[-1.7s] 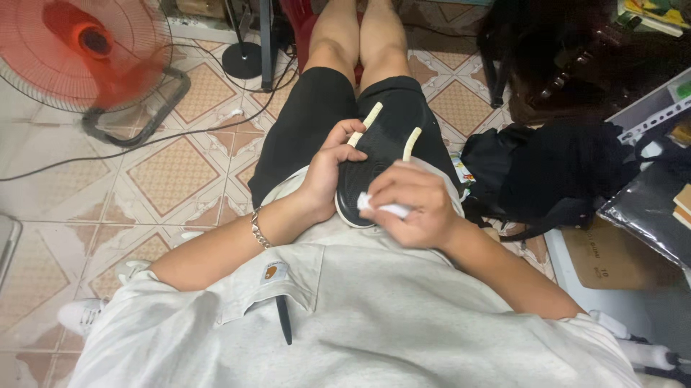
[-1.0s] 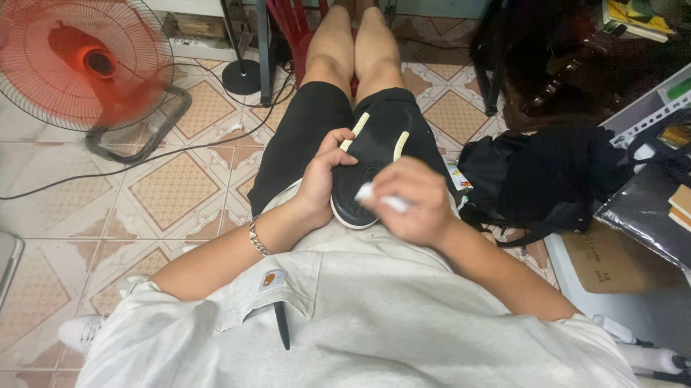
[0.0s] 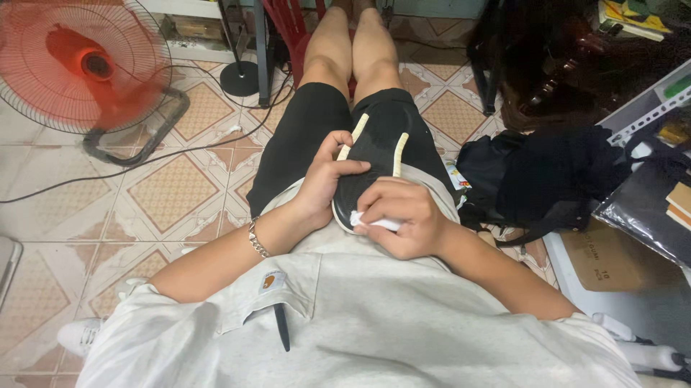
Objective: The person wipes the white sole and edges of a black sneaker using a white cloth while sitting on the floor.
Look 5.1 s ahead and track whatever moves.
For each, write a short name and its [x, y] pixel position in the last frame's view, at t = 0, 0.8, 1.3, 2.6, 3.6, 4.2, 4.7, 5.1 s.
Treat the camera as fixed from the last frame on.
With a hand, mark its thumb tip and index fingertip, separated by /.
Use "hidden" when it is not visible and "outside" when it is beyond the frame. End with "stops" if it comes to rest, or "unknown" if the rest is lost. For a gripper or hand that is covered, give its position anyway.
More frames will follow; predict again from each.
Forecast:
black-soled sneaker: [374, 163] [370, 166] [369, 166] [371, 164] [374, 167] [378, 165] [388, 168] [388, 169]
white cloth: [367, 221] [392, 172] [392, 170] [366, 216] [370, 204] [391, 166] [390, 161] [384, 167]
left hand: [365, 164]/[350, 145] [363, 164]/[349, 143] [361, 164]/[348, 143] [361, 164]/[349, 142] [362, 167]/[351, 143] [369, 172]/[365, 128] [379, 184]/[377, 120] [378, 184]/[378, 123]
right hand: [355, 219]/[363, 222] [379, 174]/[386, 178] [379, 172]/[386, 177] [353, 215]/[363, 219] [360, 197]/[365, 203] [379, 165]/[387, 166] [381, 159]/[386, 163] [376, 164]/[383, 167]

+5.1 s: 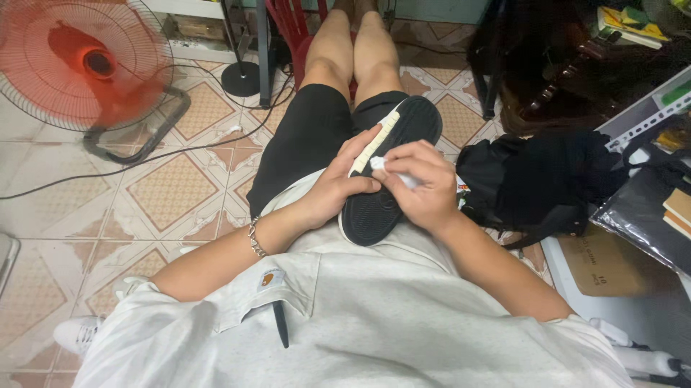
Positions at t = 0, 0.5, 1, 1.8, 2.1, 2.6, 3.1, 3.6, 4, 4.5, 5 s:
white cloth: [385, 167] [388, 165] [395, 157] [381, 168] [409, 144] [401, 150] [393, 157] [391, 162] [414, 136] [419, 132] [438, 119]
left hand: [379, 185]/[381, 124] [382, 185]/[384, 125] [384, 189]/[390, 127] [383, 189]/[389, 128] [384, 187]/[390, 126] [383, 187]/[390, 126] [385, 198]/[392, 131] [384, 199]/[393, 133] [381, 199]/[393, 133] stops
right hand: [377, 165]/[384, 167] [378, 162]/[387, 165] [383, 155]/[391, 160] [372, 167]/[381, 170] [396, 146]/[402, 148] [389, 151]/[397, 152] [381, 159]/[390, 160] [381, 161]/[387, 162] [402, 141]/[409, 143] [407, 136]/[413, 138] [430, 122]/[434, 123]

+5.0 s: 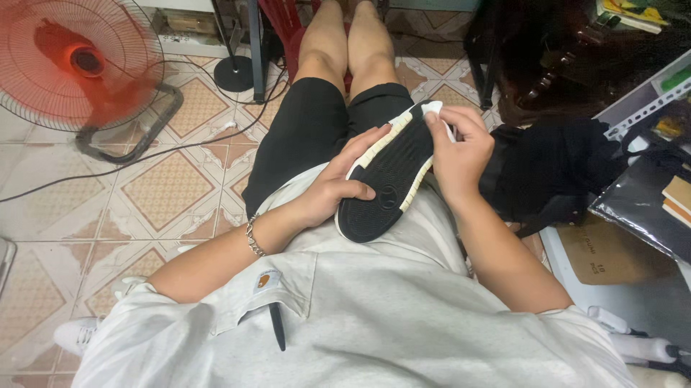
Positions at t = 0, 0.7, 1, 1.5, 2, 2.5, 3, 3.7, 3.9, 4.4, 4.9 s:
black-soled sneaker: [390, 171] [390, 168] [384, 168] [377, 167] [374, 160] [520, 215] [393, 163] [364, 163] [364, 161] [369, 161] [364, 158]
white cloth: [435, 112] [402, 145] [415, 129] [373, 173] [359, 191] [491, 234] [407, 167] [394, 149] [373, 185] [396, 151] [374, 189]
left hand: [373, 195]/[388, 125] [367, 189]/[382, 120] [365, 187]/[381, 123] [349, 165]/[364, 118] [369, 141]/[372, 132] [505, 195]/[511, 184] [383, 146]/[387, 115] [356, 145]/[361, 114] [354, 144]/[357, 115] [361, 139]/[359, 100] [353, 137]/[351, 100]
right hand: [427, 116]/[431, 116] [391, 141]/[399, 144] [403, 131]/[410, 132] [363, 174]/[368, 175] [353, 197]/[362, 195] [485, 237]/[492, 241] [398, 172]/[405, 174] [387, 150]/[394, 153] [362, 192]/[368, 194] [387, 155]/[392, 158] [363, 192]/[373, 194]

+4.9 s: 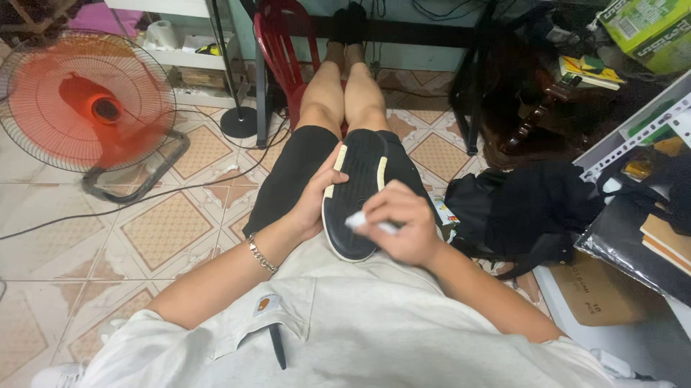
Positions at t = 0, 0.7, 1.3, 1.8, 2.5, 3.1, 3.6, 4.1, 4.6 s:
black-soled sneaker: [356, 195] [357, 200] [356, 201] [358, 201] [364, 202] stops
white cloth: [364, 221] [367, 210] [359, 222] [343, 249] [347, 237] [348, 240] [377, 184] [388, 173] [375, 192]
left hand: [346, 176]/[344, 144] [343, 179]/[343, 148] [342, 182]/[343, 151] [344, 183]/[346, 149] [354, 179]/[356, 147] stops
right hand: [354, 224]/[363, 226] [357, 216]/[366, 218] [355, 223]/[363, 228] [340, 250]/[351, 251] [345, 237]/[353, 239] [346, 241]/[353, 242] [372, 192]/[377, 192] [382, 178]/[388, 179] [367, 196]/[374, 198]

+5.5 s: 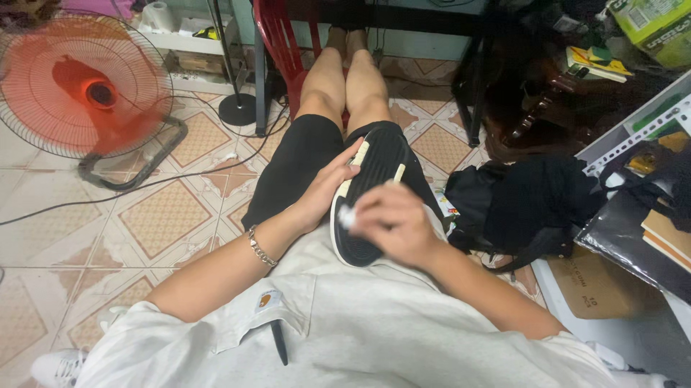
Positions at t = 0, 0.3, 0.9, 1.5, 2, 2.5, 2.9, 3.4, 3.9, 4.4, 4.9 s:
white cloth: [349, 218] [364, 192] [375, 181] [372, 188] [378, 174] [364, 198] [351, 227] [378, 171] [380, 173] [386, 179] [369, 200]
left hand: [359, 167]/[365, 138] [358, 164]/[363, 137] [358, 165]/[363, 137] [359, 164]/[365, 136] [360, 167]/[365, 135] [356, 160]/[362, 132] [351, 163]/[361, 137] [349, 150]/[357, 131] [356, 153]/[362, 132] [356, 161]/[362, 139] [355, 164]/[360, 139]
right hand: [348, 222]/[355, 224] [362, 197]/[367, 198] [376, 186]/[377, 188] [372, 193]/[375, 188] [376, 181]/[381, 183] [363, 200]/[367, 203] [350, 232]/[359, 231] [384, 173]/[380, 174] [382, 182]/[385, 172] [377, 179]/[393, 183] [365, 205]/[374, 203]

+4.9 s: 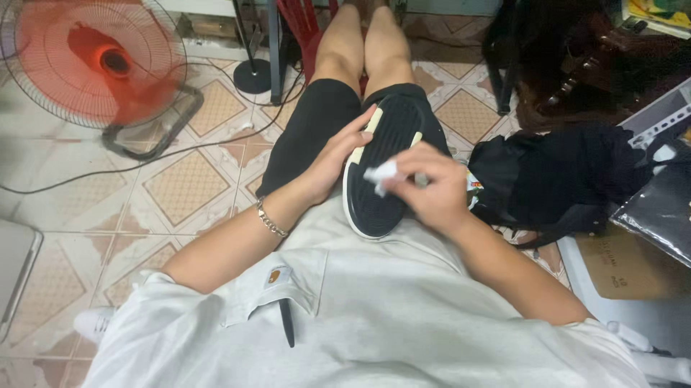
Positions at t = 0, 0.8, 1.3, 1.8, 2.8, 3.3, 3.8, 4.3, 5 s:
white cloth: [383, 175] [364, 200] [357, 212] [405, 139] [442, 127] [438, 131] stops
left hand: [369, 134]/[376, 106] [369, 136]/[377, 105] [372, 136]/[378, 104] [367, 140]/[376, 105] [343, 149]/[362, 100] [347, 150]/[363, 100] [351, 150]/[366, 102] [351, 150]/[365, 100] [345, 149]/[364, 101]
right hand: [379, 179]/[388, 178] [361, 203]/[365, 202] [354, 218]/[362, 219] [404, 145]/[408, 141] [449, 133]/[450, 129] [443, 138]/[443, 130] [439, 140]/[440, 133] [435, 140]/[438, 132] [426, 140]/[436, 133]

